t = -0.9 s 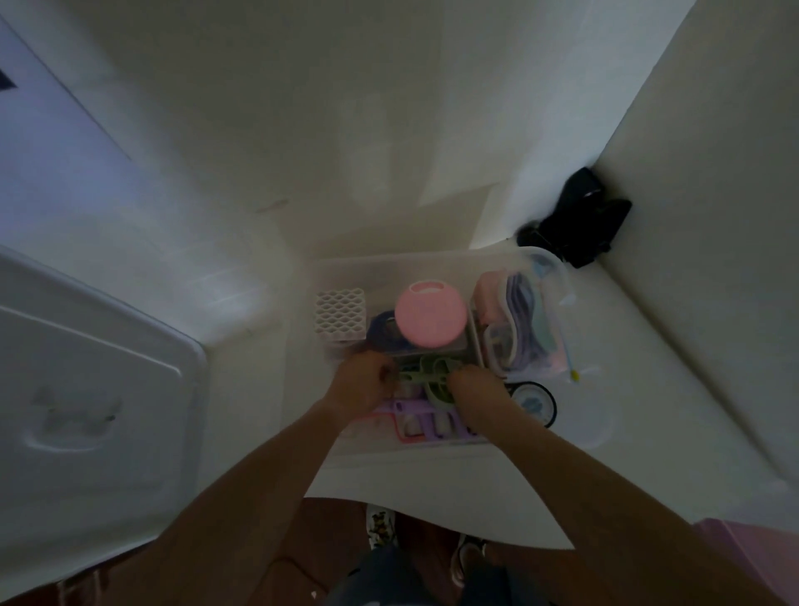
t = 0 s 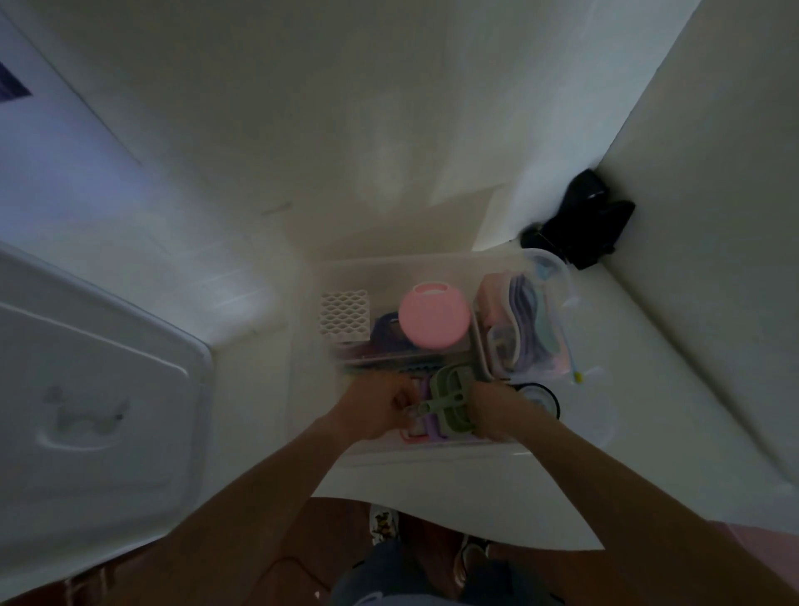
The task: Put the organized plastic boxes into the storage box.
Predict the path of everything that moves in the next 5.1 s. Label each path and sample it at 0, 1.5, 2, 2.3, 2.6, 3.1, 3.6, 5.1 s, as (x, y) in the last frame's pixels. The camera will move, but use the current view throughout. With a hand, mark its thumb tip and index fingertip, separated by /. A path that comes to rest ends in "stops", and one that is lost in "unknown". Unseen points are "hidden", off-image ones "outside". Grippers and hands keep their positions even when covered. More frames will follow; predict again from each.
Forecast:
small green plastic box: (448, 399) (438, 402) (435, 397) (439, 401) (440, 400) (433, 401) (440, 401) (391, 452)
translucent storage box lid with gray handle: (85, 416) (85, 416) (85, 416) (85, 416) (85, 416) (85, 416) (85, 416) (152, 406)
left hand: (415, 422)/(412, 411) (395, 430)/(402, 367) (407, 409)/(400, 394) (405, 410)/(397, 393) (404, 416)/(402, 384) (401, 411)/(400, 398) (402, 405)/(403, 379) outside
right hand: (476, 412)/(478, 398) (447, 405)/(435, 369) (438, 402)/(430, 376) (441, 402)/(434, 377) (452, 403)/(437, 372) (432, 407)/(431, 370) (450, 410)/(432, 377) outside/(62, 311)

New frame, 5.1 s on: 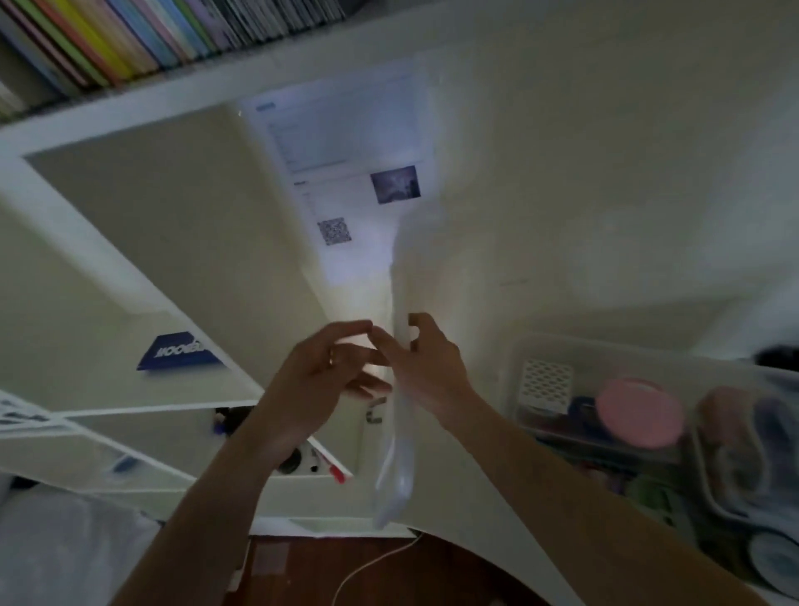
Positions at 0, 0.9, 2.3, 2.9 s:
translucent storage box lid with gray handle: (396, 406) (660, 419) (637, 454) (639, 452)
left hand: (360, 349)/(372, 326) (520, 373)/(504, 383) (609, 452)/(602, 412) (608, 452)/(605, 410)
right hand: (375, 327)/(396, 322) outside (697, 471)/(712, 440) (703, 444)/(719, 425)

